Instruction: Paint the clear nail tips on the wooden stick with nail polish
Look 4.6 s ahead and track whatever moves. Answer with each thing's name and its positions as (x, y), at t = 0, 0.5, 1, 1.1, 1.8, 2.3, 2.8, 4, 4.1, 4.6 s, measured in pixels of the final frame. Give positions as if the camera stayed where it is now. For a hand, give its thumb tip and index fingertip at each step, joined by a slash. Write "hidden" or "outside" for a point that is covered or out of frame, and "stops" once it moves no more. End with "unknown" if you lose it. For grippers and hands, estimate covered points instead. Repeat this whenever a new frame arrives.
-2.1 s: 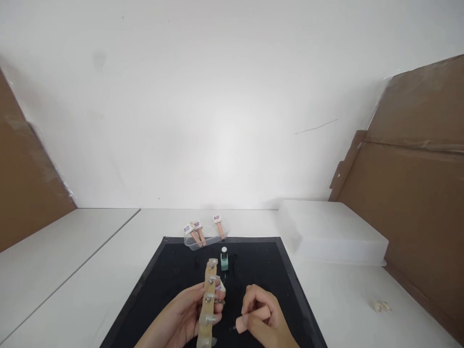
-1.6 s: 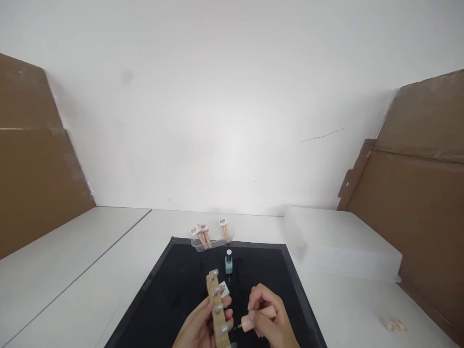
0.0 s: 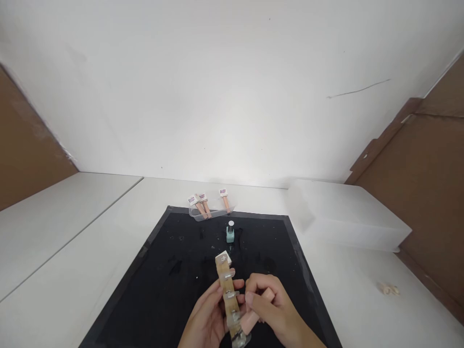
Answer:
wooden stick with clear nail tips: (230, 301) (230, 300) (230, 300) (230, 299) (229, 300) (227, 295) (226, 292) stops
nail polish brush with pink handle: (256, 311) (259, 308) (266, 305) (267, 302) (261, 306) (263, 293) (265, 297) (261, 301) stops
right hand: (244, 291)/(254, 314) (243, 287)/(258, 311) (250, 278)/(263, 304) (252, 276)/(264, 301) (247, 281)/(257, 304) (257, 277)/(261, 295) (260, 288)/(264, 301) (255, 298)/(258, 307) stops

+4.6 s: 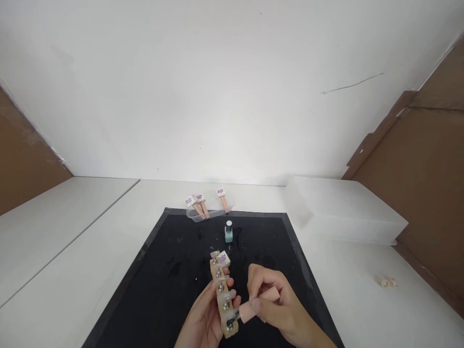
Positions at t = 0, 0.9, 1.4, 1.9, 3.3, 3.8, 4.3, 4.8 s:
nail polish brush with pink handle: (258, 304) (267, 292) (270, 286) (261, 295) (264, 293) (263, 299) (260, 298) (264, 291)
right hand: (250, 304)/(255, 311) (256, 284)/(266, 294) (260, 279)/(269, 287) (252, 285)/(260, 293) (253, 279)/(261, 287) (251, 278)/(259, 288) (248, 279)/(255, 289) (252, 265)/(258, 279)

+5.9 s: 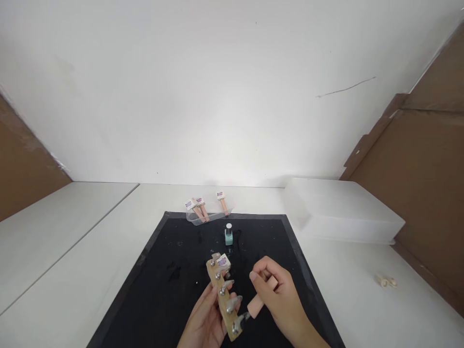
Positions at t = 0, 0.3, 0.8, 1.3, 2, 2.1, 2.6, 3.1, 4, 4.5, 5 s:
nail polish brush with pink handle: (262, 298) (261, 298) (262, 295) (262, 294) (264, 294) (264, 294) (264, 293) (265, 293) (263, 295) (263, 289) (266, 271)
right hand: (250, 271)/(255, 285) (249, 270)/(255, 284) (249, 265)/(256, 281) (250, 265)/(257, 282) (252, 263)/(259, 280) (252, 263)/(259, 280) (252, 263)/(258, 280) (252, 264)/(258, 280) (251, 265)/(256, 281) (252, 263)/(258, 280) (266, 248)/(263, 267)

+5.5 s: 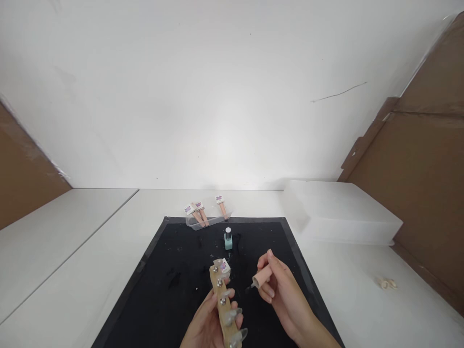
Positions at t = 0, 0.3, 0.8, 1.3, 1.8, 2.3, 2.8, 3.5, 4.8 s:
nail polish brush with pink handle: (265, 274) (266, 275) (261, 279) stops
right hand: (269, 249)/(260, 270) (268, 249)/(258, 272) (258, 256)/(257, 277) (254, 261)/(256, 277) (250, 268)/(256, 277) (252, 267)/(256, 276) (250, 270)/(256, 277) (253, 273)/(259, 273) (254, 275)/(259, 274)

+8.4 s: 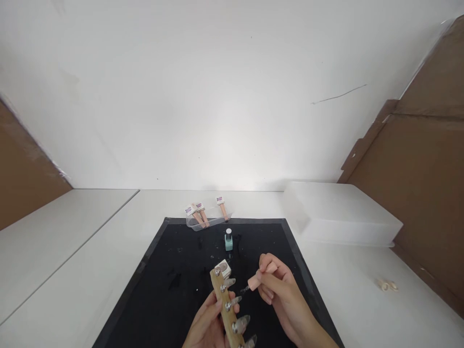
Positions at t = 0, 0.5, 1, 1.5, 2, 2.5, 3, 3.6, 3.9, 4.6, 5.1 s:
left hand: (225, 297)/(227, 287) (226, 299)/(227, 286) (227, 302)/(227, 285) (228, 305)/(228, 286) (227, 303)/(229, 287) (225, 301)/(229, 285) (226, 303)/(228, 285) (229, 310)/(229, 288) (228, 311)/(230, 288) stops
right hand: (256, 272)/(265, 274) (259, 263)/(262, 270) (257, 267)/(260, 274) (255, 268)/(259, 273) (256, 265)/(259, 273) (258, 262)/(262, 271) (257, 266)/(262, 276) (262, 260)/(265, 269) (258, 267)/(263, 276) (255, 264)/(260, 271) (260, 261)/(264, 268)

